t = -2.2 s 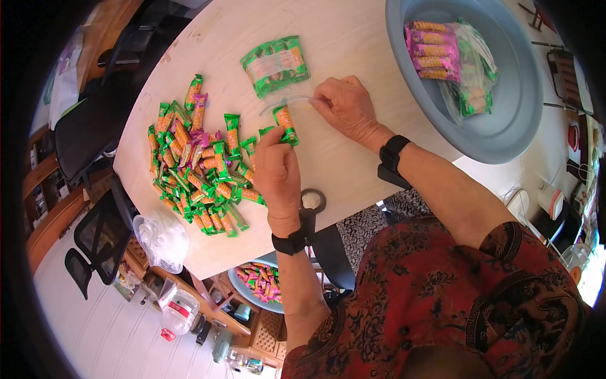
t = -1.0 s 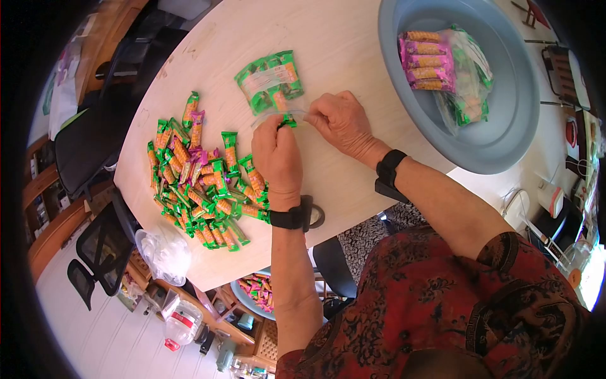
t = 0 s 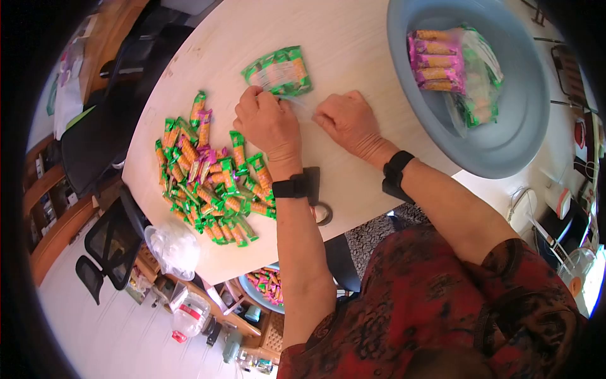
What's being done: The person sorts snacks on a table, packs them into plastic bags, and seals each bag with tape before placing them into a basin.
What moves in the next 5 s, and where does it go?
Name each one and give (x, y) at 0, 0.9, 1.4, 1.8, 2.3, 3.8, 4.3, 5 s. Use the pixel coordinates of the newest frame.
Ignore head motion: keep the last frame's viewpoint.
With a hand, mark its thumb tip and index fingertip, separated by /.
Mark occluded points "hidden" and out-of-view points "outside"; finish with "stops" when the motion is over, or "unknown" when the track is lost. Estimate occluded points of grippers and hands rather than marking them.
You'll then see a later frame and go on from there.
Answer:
green-wrapped snack bar: (239, 152) (240, 153) (301, 132) (299, 110) (293, 87) hidden hidden hidden
green-wrapped snack bar: (276, 164) (276, 164) (276, 164) (276, 164) (276, 164) hidden (299, 156) (305, 126)
left hand: (274, 103)/(269, 100) (240, 166)/(232, 161) (300, 162)/(302, 159) (302, 138)/(303, 137) (296, 107)/(298, 107) (274, 158)/(265, 144) (269, 157)/(271, 153) (290, 143)/(285, 142)

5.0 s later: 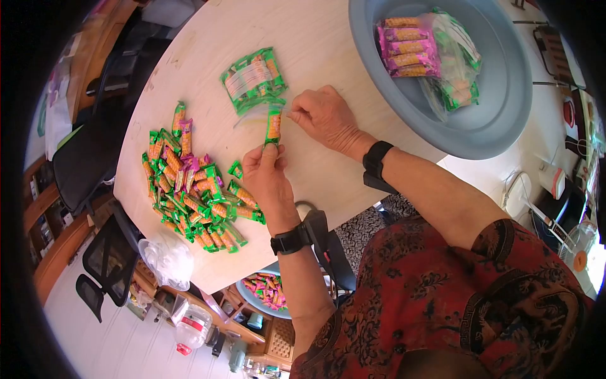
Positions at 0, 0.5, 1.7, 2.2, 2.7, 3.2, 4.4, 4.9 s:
clear zip bag of green snacks: (255, 83) (255, 80) (258, 80) (259, 70) (253, 67) (250, 75) (279, 285) (281, 315)
green-wrapped snack bar: (274, 124) (278, 111) (284, 93) (285, 84) hidden hidden hidden hidden
left hand: (268, 145)/(263, 144) (274, 132)/(266, 134) (289, 118)/(278, 113) (279, 102)/(271, 71) (272, 81)/(269, 62) (281, 84)/(269, 70) (275, 299)/(266, 293) (277, 327)/(268, 323)
right hand: (290, 115)/(300, 111) (290, 114)/(300, 110) (292, 110)/(303, 106) (293, 109)/(301, 102) (295, 111)/(298, 102) (297, 106)/(300, 99) (288, 270)/(289, 264) (284, 303)/(286, 295)

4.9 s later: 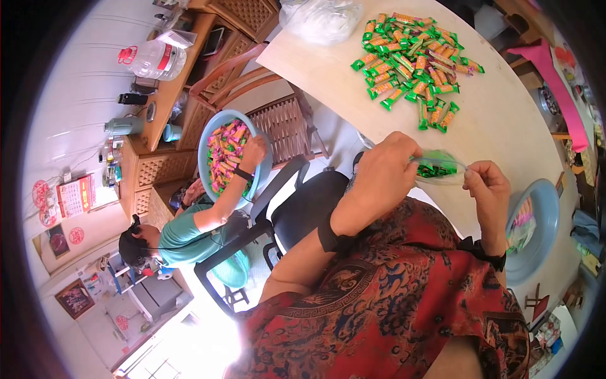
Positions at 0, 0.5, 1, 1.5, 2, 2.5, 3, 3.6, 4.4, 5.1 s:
clear zip bag of green snacks: (437, 168) (446, 180) (456, 173) (471, 171) (508, 180) (502, 179) (474, 171) (374, 44) (315, 13) (314, 17)
wooden chair with woven seat: (268, 116) (268, 116) (268, 116) (268, 116) (268, 116) (268, 116) (268, 116) (247, 91) (241, 77) (229, 56)
left hand: (411, 162)/(414, 152) (418, 172)/(421, 164) (431, 170)/(431, 162) (444, 150)/(446, 147) (509, 149)/(497, 139) (484, 119)/(475, 112) (430, 127)/(430, 127) (234, 73)/(223, 59) (223, 63)/(219, 61) (202, 51)/(194, 38)
right hand: (466, 171)/(467, 171) (474, 186)/(474, 186) (481, 181)/(477, 181) (498, 177)/(493, 177) (505, 204)/(511, 156) (528, 194)/(519, 164) (505, 169)/(496, 166) (421, 11)/(421, 29) outside outside

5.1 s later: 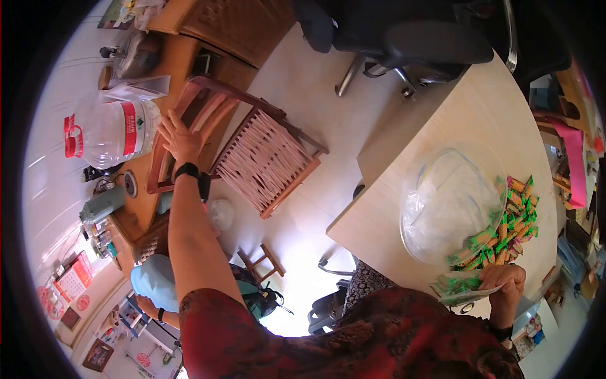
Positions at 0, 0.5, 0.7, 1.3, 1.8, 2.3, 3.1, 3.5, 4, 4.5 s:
clear zip bag of green snacks: (461, 287) (460, 287) (460, 291) (481, 304) (493, 329) (491, 341) (491, 339) (491, 331) (485, 347) (520, 313)
wooden chair with woven seat: (241, 147) (236, 160) stops
left hand: (190, 130)/(172, 110) (237, 161)/(228, 141) (263, 184)/(257, 171) (332, 282)/(330, 275) (506, 358)/(518, 354) (506, 360)/(511, 359) (500, 360)/(503, 364) (496, 349)/(498, 353) (490, 353)/(490, 351) (462, 318)/(455, 318)
right hand: (509, 284)/(498, 285) (506, 286)/(496, 287) (507, 291)/(497, 293) (516, 319)/(510, 319) (515, 349)/(512, 347) (509, 363)/(509, 361) (503, 365)/(504, 362) (502, 358)/(501, 357) (498, 365)/(497, 363) (524, 329)/(524, 325)

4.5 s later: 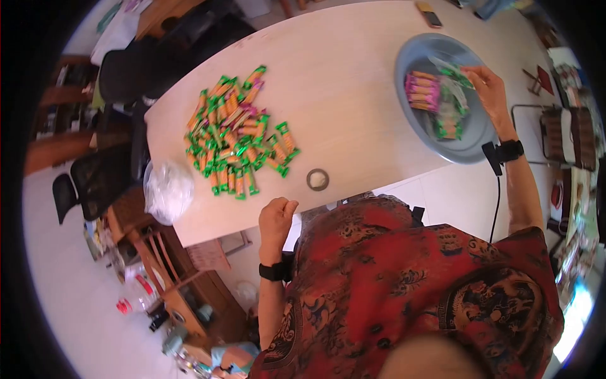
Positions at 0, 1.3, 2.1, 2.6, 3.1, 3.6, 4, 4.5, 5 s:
clear plastic zip bag: hidden hidden hidden (157, 193) (152, 201) (152, 207) (208, 145) (358, 125) (297, 129)
bunch of clear plastic bags: (169, 191) (169, 192) (168, 190) (170, 192) (164, 196) (151, 207) (178, 186) (177, 182) (164, 183)
left hand: (295, 202)/(286, 212) (150, 214)/(143, 216) (147, 206)/(144, 205) (157, 208)/(156, 209) (151, 224)/(152, 225) (168, 229)/(164, 227) (172, 190)/(156, 180) (184, 184)/(172, 174) (172, 179)/(164, 171)
right hand: (468, 72)/(463, 71) (329, 119)/(328, 100) (328, 119)/(325, 100) (331, 117)/(328, 98) (178, 200)/(160, 192) (163, 205)/(167, 206) (218, 140)/(219, 142) (356, 117)/(358, 115) (304, 128)/(306, 128)

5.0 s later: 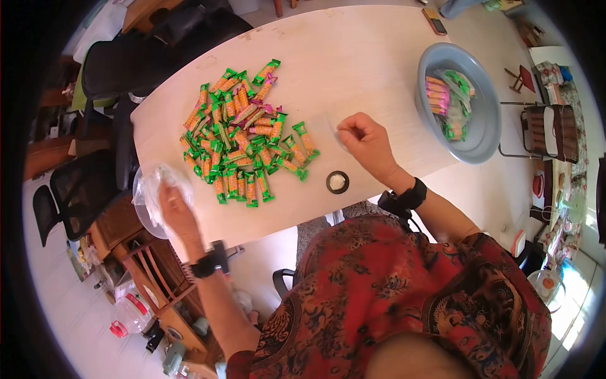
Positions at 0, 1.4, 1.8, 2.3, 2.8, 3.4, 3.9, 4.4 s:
green-wrapped snack bar: (306, 141) (306, 141) (306, 141) (306, 141) (303, 137) (298, 168) (339, 147) (319, 130)
clear plastic zip bag: (333, 130) (339, 155) (331, 121) (320, 122) (323, 120) (319, 121) (318, 122) (321, 117)
left hand: (175, 187)/(163, 178) (320, 169)/(320, 165) (302, 135)/(306, 131) (312, 144)/(303, 134) (316, 155)/(304, 139) (307, 184)/(301, 173) (337, 166)/(342, 157) (322, 145)/(324, 133)
right hand: (342, 129)/(343, 129) (362, 152)/(365, 149) (354, 124)/(365, 121) (342, 128)/(350, 126) stops

